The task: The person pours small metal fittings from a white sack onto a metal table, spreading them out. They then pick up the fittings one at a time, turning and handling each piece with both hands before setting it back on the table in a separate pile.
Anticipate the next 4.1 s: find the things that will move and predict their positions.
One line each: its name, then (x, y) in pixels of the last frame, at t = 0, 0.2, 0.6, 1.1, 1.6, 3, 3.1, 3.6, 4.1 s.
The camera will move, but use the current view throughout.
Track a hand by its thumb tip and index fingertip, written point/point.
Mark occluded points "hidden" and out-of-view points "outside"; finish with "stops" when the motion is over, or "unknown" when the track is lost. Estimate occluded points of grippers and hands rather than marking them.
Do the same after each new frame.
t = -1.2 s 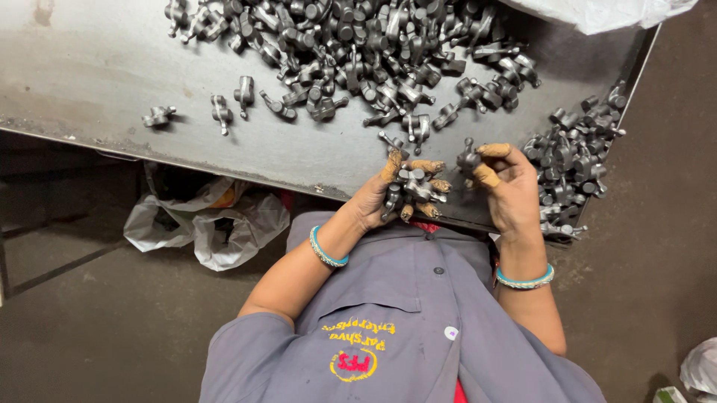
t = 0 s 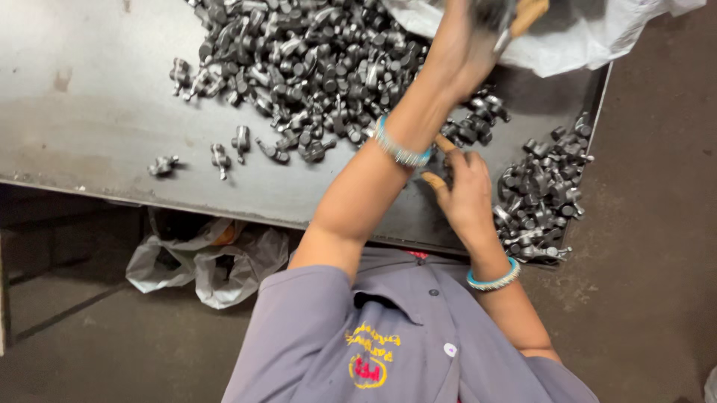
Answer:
small metal fitting: (444, 165) (429, 160) (444, 193) (446, 181) (464, 187) (472, 194) (472, 195) (414, 195) (401, 195)
small metal fitting: (384, 181) (384, 181) (384, 181) (384, 181) (417, 185) (412, 198) (412, 199) (404, 207) (391, 205)
small metal fitting: (403, 163) (403, 163) (403, 163) (403, 163) (437, 177) (431, 194) stops
small metal fitting: hidden hidden hidden hidden (426, 161) (434, 161) (434, 161) (430, 164) (461, 188)
cluster of metal fittings: hidden hidden (363, 142) (376, 141) (404, 146) stops
right hand: (431, 176)/(447, 153) (415, 179)/(431, 144) (437, 207)/(433, 179) (448, 188)/(455, 170) (475, 191)/(464, 177) (485, 195)/(477, 184) (485, 194)/(475, 184) (454, 178)/(439, 163) (457, 203)/(464, 174)

